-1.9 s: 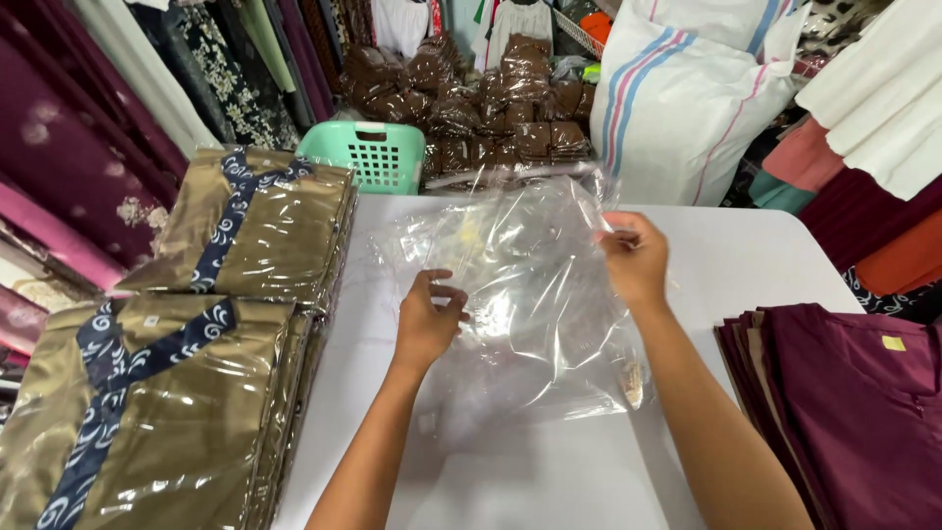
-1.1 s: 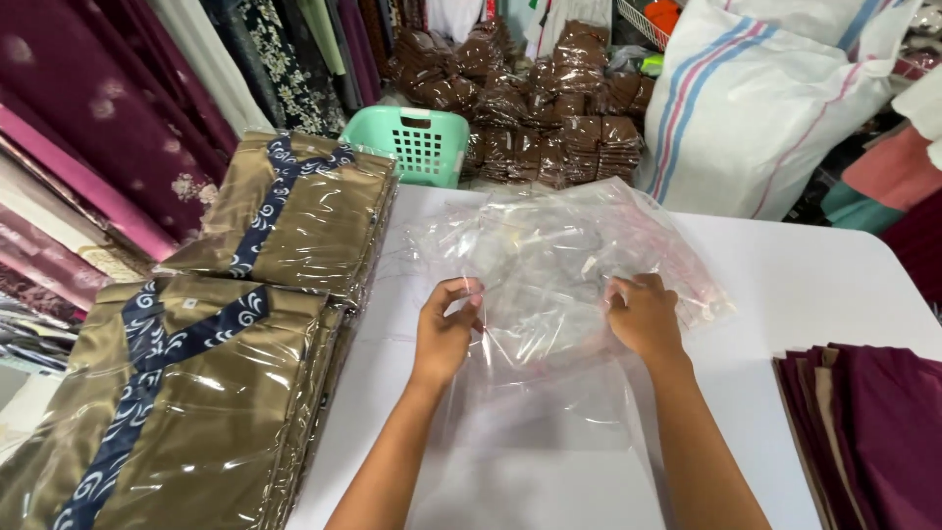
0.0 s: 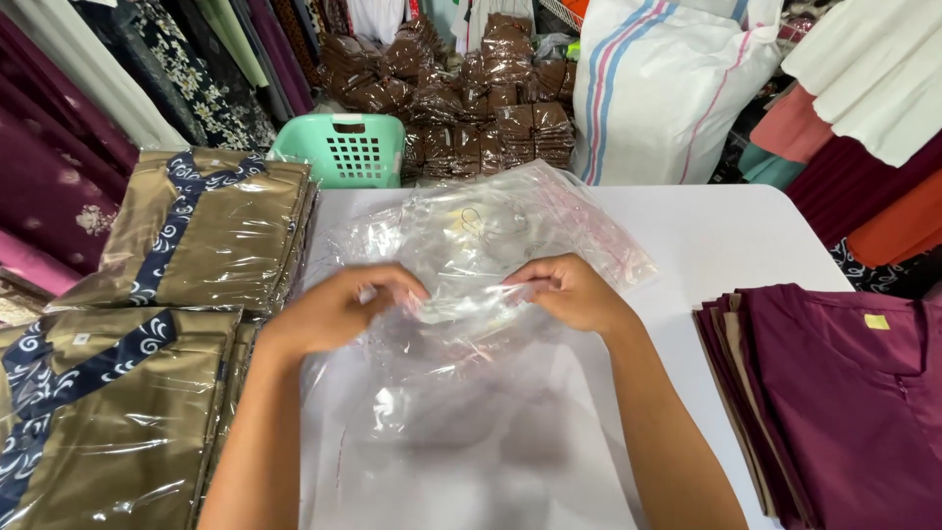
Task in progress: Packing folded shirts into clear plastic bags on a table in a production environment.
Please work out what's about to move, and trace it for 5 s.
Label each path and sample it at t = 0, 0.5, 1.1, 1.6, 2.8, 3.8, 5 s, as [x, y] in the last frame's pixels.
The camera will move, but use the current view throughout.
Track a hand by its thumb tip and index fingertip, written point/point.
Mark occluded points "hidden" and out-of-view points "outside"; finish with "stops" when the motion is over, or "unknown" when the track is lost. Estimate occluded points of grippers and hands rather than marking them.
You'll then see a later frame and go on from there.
clear plastic bag: [468, 312] [471, 273] [465, 250] [471, 255] [457, 261] [448, 278] [405, 315]
left hand: [393, 301]/[428, 297] [502, 292]/[482, 264] [466, 298]/[415, 251] [419, 279]/[425, 292] [486, 301]/[421, 250] [456, 234]/[451, 196] [434, 209]/[322, 183]
right hand: [528, 296]/[508, 284] [502, 260]/[515, 275] [533, 258]/[516, 247] [533, 302]/[528, 290] [511, 323]/[503, 318] [447, 384]/[436, 376] [510, 350]/[475, 346]

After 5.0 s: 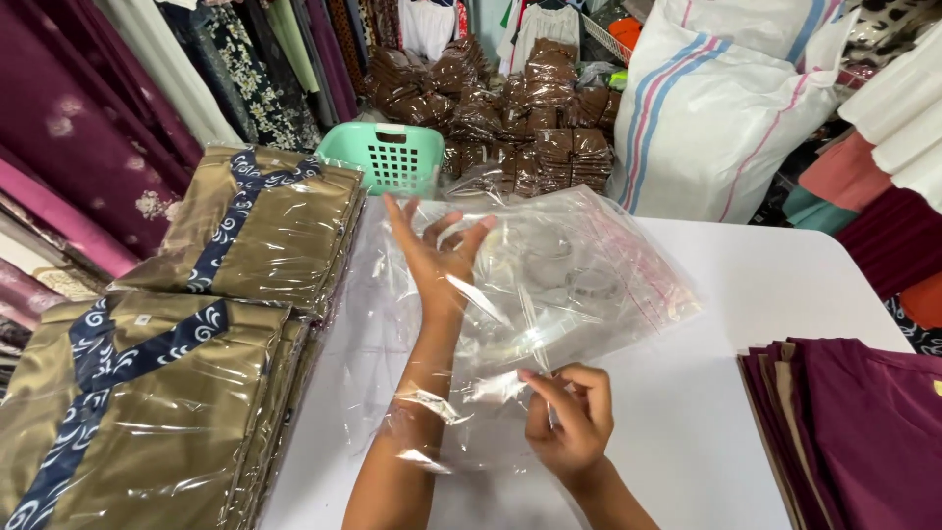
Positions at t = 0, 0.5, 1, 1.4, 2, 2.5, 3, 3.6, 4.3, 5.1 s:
clear plastic bag: [453, 331] [432, 319] [470, 311] [460, 302] [484, 311] [509, 314] [502, 309] [501, 317] [508, 358] [530, 382]
left hand: [488, 228]/[382, 193] [485, 213]/[397, 193] [509, 260]/[508, 207] [429, 221]/[397, 185] [512, 248]/[510, 193] [483, 236]/[443, 200] [505, 238]/[472, 186] [526, 244]/[492, 194] [570, 334]/[553, 288] [578, 467]/[581, 388]
right hand: [557, 377]/[525, 371] [500, 411]/[479, 407] [559, 376]/[532, 359] [550, 376]/[526, 363] [559, 342]/[594, 303] [575, 334]/[576, 328] [572, 332]/[564, 326] [593, 325]/[586, 323] [589, 325]/[584, 326] [653, 317]/[645, 318]

